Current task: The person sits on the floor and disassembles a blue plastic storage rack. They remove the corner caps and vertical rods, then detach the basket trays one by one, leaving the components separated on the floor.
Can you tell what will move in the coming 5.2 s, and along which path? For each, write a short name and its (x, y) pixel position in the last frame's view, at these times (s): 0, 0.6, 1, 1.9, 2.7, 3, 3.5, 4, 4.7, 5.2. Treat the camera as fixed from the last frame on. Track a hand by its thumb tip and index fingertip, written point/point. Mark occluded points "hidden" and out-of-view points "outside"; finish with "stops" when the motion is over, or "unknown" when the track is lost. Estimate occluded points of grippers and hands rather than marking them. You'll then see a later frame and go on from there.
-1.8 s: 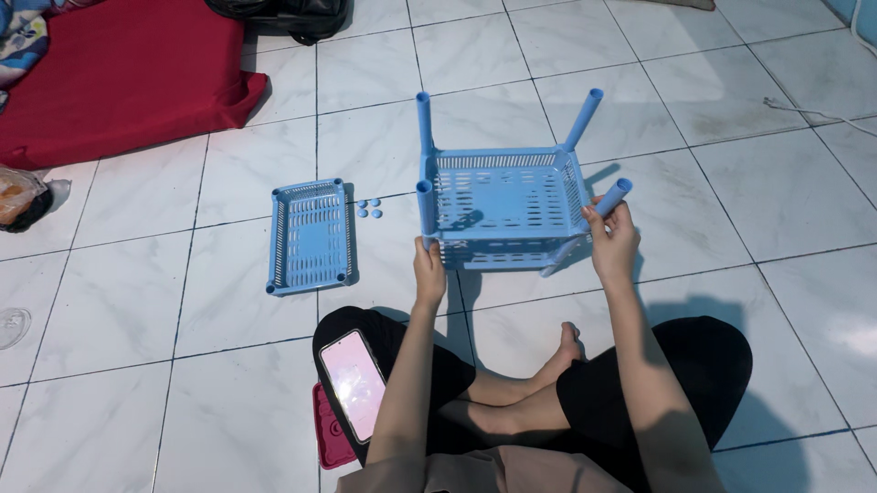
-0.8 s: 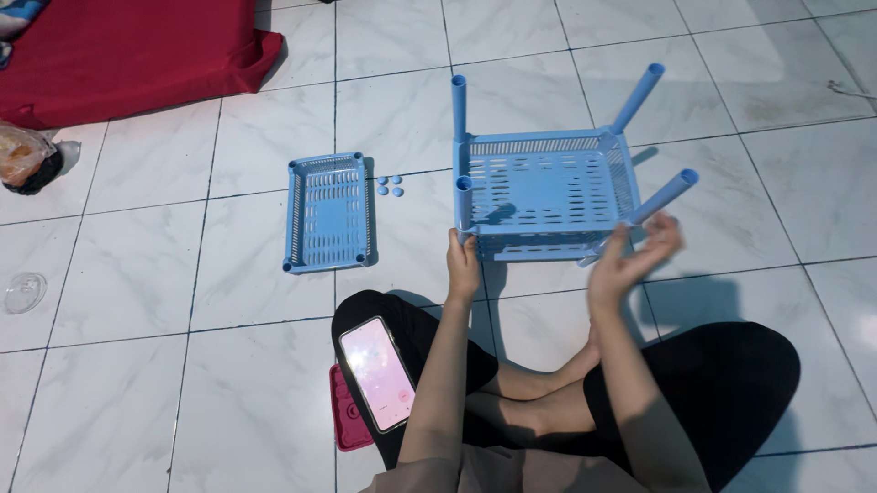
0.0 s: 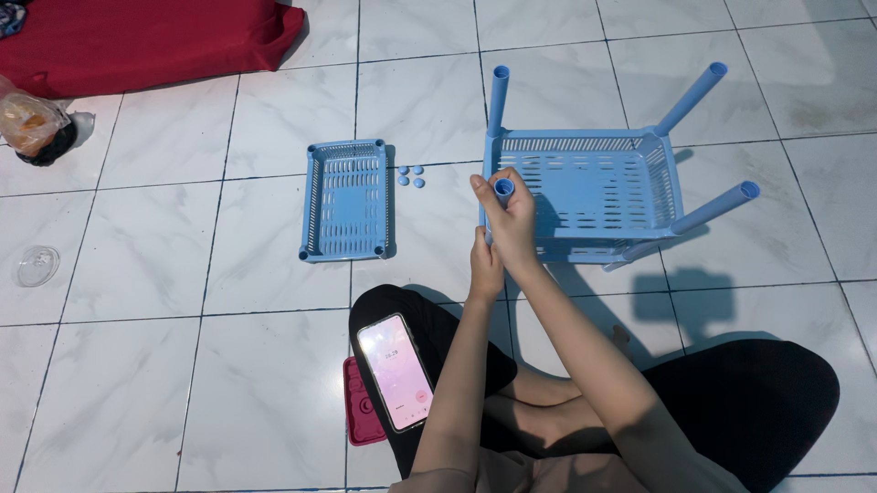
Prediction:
blue plastic storage rack: (582, 196) (584, 196) (585, 196) (584, 196) (585, 194) (585, 193) (549, 193) (501, 199) stops
blue plastic rod: (502, 205) (501, 208) (501, 210) (502, 211) (505, 210) (508, 210) (635, 178) (627, 224) (616, 239) (608, 247)
left hand: (497, 237)/(496, 235) (505, 237)/(499, 234) (505, 237)/(500, 235) (510, 241)/(497, 219) (509, 238)/(506, 226) (510, 238)/(504, 229) (551, 227)/(527, 227) (536, 232)/(512, 221) (558, 255)/(524, 196) (554, 245)/(525, 224)
right hand: (476, 181)/(489, 199) (476, 195)/(490, 211) (485, 210)/(502, 215) (471, 189)/(492, 218) (484, 213)/(503, 221) (494, 211)/(499, 200) (630, 177)/(642, 153) (634, 233)/(647, 217) (597, 252)/(600, 227) (573, 246)/(601, 245)

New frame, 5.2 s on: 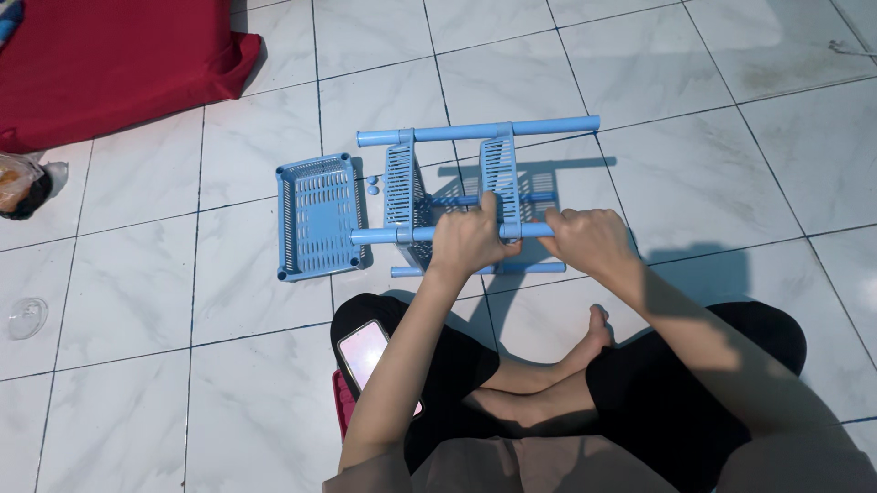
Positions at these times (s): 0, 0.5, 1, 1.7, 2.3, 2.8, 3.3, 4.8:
blue plastic storage rack: (456, 194) (460, 191) (463, 192) (460, 190) (463, 186) (457, 189) (462, 189) (492, 174)
blue plastic rod: (569, 229) (572, 233) (574, 237) (571, 227) (573, 230) (568, 228) (568, 235) (516, 301)
left hand: (516, 232)/(485, 215) (515, 236)/(487, 216) (515, 237)/(487, 214) (512, 229)/(484, 207) (515, 233)/(487, 206) (510, 231)/(483, 205) (514, 236)/(488, 207) (548, 219)/(523, 181)
right hand: (536, 231)/(562, 228) (550, 248)/(565, 248) (546, 258)/(567, 245) (531, 229)/(546, 218) (544, 249)/(561, 231) (545, 236)/(547, 215) (544, 245)/(553, 233) (491, 293)/(483, 282)

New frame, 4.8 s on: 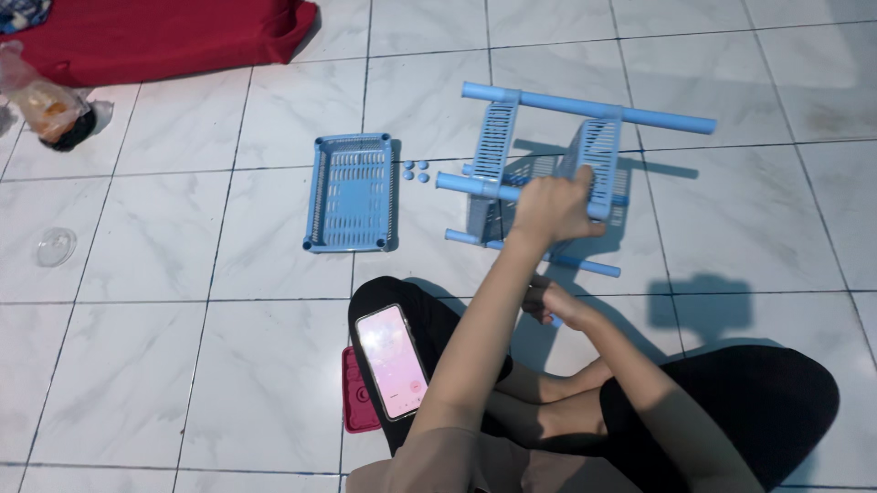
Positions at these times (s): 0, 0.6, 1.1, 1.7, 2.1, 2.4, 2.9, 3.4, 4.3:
blue plastic storage rack: (545, 175) (543, 170) (545, 156) (538, 154) (537, 154) (536, 154) (535, 153) (534, 154) (540, 169)
blue plastic rod: (545, 307) (418, 240) (362, 200) (359, 190) (358, 186) (356, 184) (357, 186) (358, 190) (370, 210)
right hand: (522, 295)/(513, 283) (431, 243)/(424, 238) (370, 208)/(378, 204) (374, 202)/(388, 190) (373, 199)/(387, 186) (371, 200)/(383, 184) (374, 202)/(383, 175) (373, 205)/(391, 181) (539, 301)/(536, 291)

